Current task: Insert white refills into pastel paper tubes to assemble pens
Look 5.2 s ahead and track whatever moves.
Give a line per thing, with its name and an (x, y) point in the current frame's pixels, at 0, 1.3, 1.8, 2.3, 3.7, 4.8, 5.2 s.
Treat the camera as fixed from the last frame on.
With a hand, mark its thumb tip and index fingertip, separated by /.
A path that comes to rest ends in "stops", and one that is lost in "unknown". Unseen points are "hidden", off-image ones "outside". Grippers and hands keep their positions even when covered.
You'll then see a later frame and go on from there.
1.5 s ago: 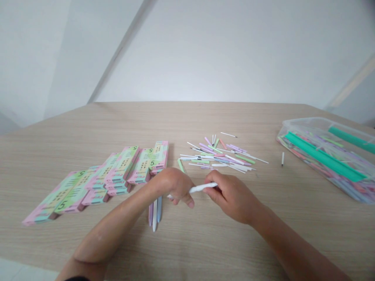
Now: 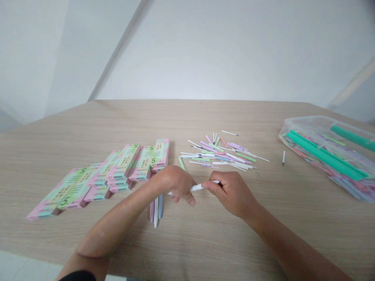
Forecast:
left hand: (194, 207)/(186, 201) (195, 206)/(186, 203) (194, 207)/(179, 204) (195, 208)/(186, 202) (195, 208)/(189, 200) (196, 209)/(186, 202) (196, 209)/(189, 202)
right hand: (203, 185)/(214, 193) (207, 191)/(204, 176) (209, 187)/(208, 186) (205, 185)/(217, 194) (208, 186)/(220, 195) (209, 190)/(217, 195) (208, 195)/(209, 183)

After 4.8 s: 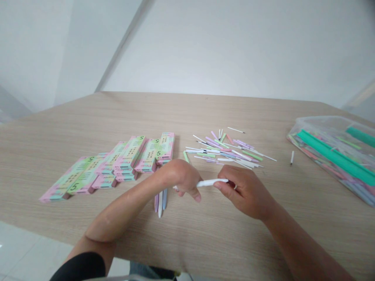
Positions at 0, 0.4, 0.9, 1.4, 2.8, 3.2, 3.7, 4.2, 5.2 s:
white tapered pen barrel: (215, 181) (217, 182) (217, 182) (216, 183) (225, 174) (228, 169) (213, 178) (213, 179) (215, 181)
right hand: (216, 185)/(223, 190) (215, 189)/(215, 178) (220, 187)/(216, 184) (215, 186)/(219, 189) (230, 176)/(227, 172) (236, 169)/(231, 167) (218, 182)/(211, 176) (216, 184)/(212, 178) (216, 184)/(217, 184)

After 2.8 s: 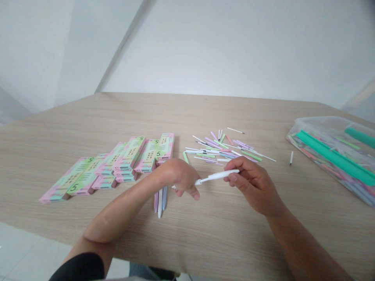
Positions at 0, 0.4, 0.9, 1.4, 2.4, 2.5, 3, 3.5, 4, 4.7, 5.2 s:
white pen body with refill: (196, 183) (196, 182) (189, 183) (189, 183) (189, 184) (190, 184) (191, 184) (192, 185) (193, 185) (194, 186) (197, 185)
white tapered pen barrel: (224, 174) (227, 170) (212, 178) (212, 179) (214, 181) (213, 181) (216, 180) (216, 180) (218, 181) stops
right hand: (229, 176)/(226, 172) (235, 170)/(230, 167) (217, 182)/(210, 176) (215, 184)/(212, 179) (215, 184)/(216, 185) (214, 183)/(220, 187) (221, 187)/(218, 175) (220, 191)/(219, 164) (218, 193)/(217, 169) (220, 189)/(222, 185) (221, 187)/(219, 181)

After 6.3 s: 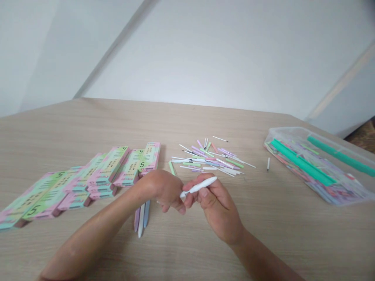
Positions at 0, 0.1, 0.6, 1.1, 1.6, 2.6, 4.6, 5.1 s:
white pen body with refill: (182, 195) (182, 195) (182, 195) (182, 194) (181, 190) (179, 189) hidden (173, 190)
white tapered pen barrel: (203, 184) (203, 185) (215, 186) (216, 183) (217, 176) (221, 168) (239, 163) (241, 163)
left hand: (176, 208)/(177, 212) (174, 207)/(178, 212) (176, 207)/(176, 212) (182, 213)/(174, 213) (174, 207)/(175, 206) (178, 204)/(175, 203) unknown
right hand: (203, 188)/(195, 186) (202, 190)/(194, 190) (214, 189)/(208, 186) (217, 186)/(208, 181) (222, 176)/(212, 175) (223, 166)/(222, 164) (240, 161)/(241, 162) (241, 161)/(241, 161)

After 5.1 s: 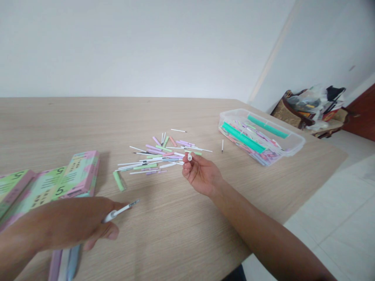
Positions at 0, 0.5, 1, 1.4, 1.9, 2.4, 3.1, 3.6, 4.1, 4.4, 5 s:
white pen body with refill: (112, 215) (113, 215) (123, 212) (128, 211) (127, 212) (126, 212) (128, 213) stops
white tapered pen barrel: (190, 157) (191, 157) (174, 187) (164, 199) (174, 194) (175, 186) (176, 177) (172, 182) (163, 192) (162, 191) (160, 196)
left hand: (114, 228)/(129, 211) (114, 228)/(128, 209) (120, 235)/(119, 228) (123, 237)/(122, 231) (122, 240)/(126, 225) (119, 243)/(123, 228) (120, 238)/(119, 233) (116, 243)/(126, 227) (121, 241)/(124, 232) (120, 242)/(125, 232) (124, 241)/(128, 228)
right hand: (191, 154)/(190, 155) (191, 154)/(191, 155) (165, 194)/(163, 189) (146, 205)/(146, 204) (160, 193)/(156, 191) (174, 175)/(174, 170) (177, 165)/(172, 171) (171, 173)/(169, 179) (169, 178)/(168, 184) (167, 181)/(167, 185) (162, 191)/(162, 191)

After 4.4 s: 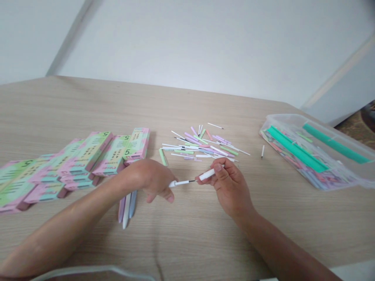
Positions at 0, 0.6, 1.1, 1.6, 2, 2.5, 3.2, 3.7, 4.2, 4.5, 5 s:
white pen body with refill: (175, 183) (174, 185) (174, 186) (175, 186) (174, 188) (171, 190) (168, 193) stops
white tapered pen barrel: (209, 173) (209, 177) (205, 180) (205, 181) (197, 185) (192, 187) (190, 192) (190, 192) (191, 192) (193, 191) (194, 189)
left hand: (169, 202)/(170, 197) (171, 202)/(172, 194) (172, 205)/(174, 195) (171, 205)/(175, 195) (173, 206)/(175, 195) (172, 208)/(174, 196) (173, 210)/(174, 196) (173, 212)/(179, 197) (173, 211)/(175, 201) stops
right hand: (217, 165)/(214, 169) (212, 173)/(210, 173) (204, 183)/(205, 178) (205, 183)/(204, 178) (196, 190)/(193, 183) (193, 192)/(189, 186) (186, 196)/(191, 197) (188, 197)/(191, 196) (191, 198)/(191, 193) (186, 195)/(196, 197) (196, 200)/(193, 181)

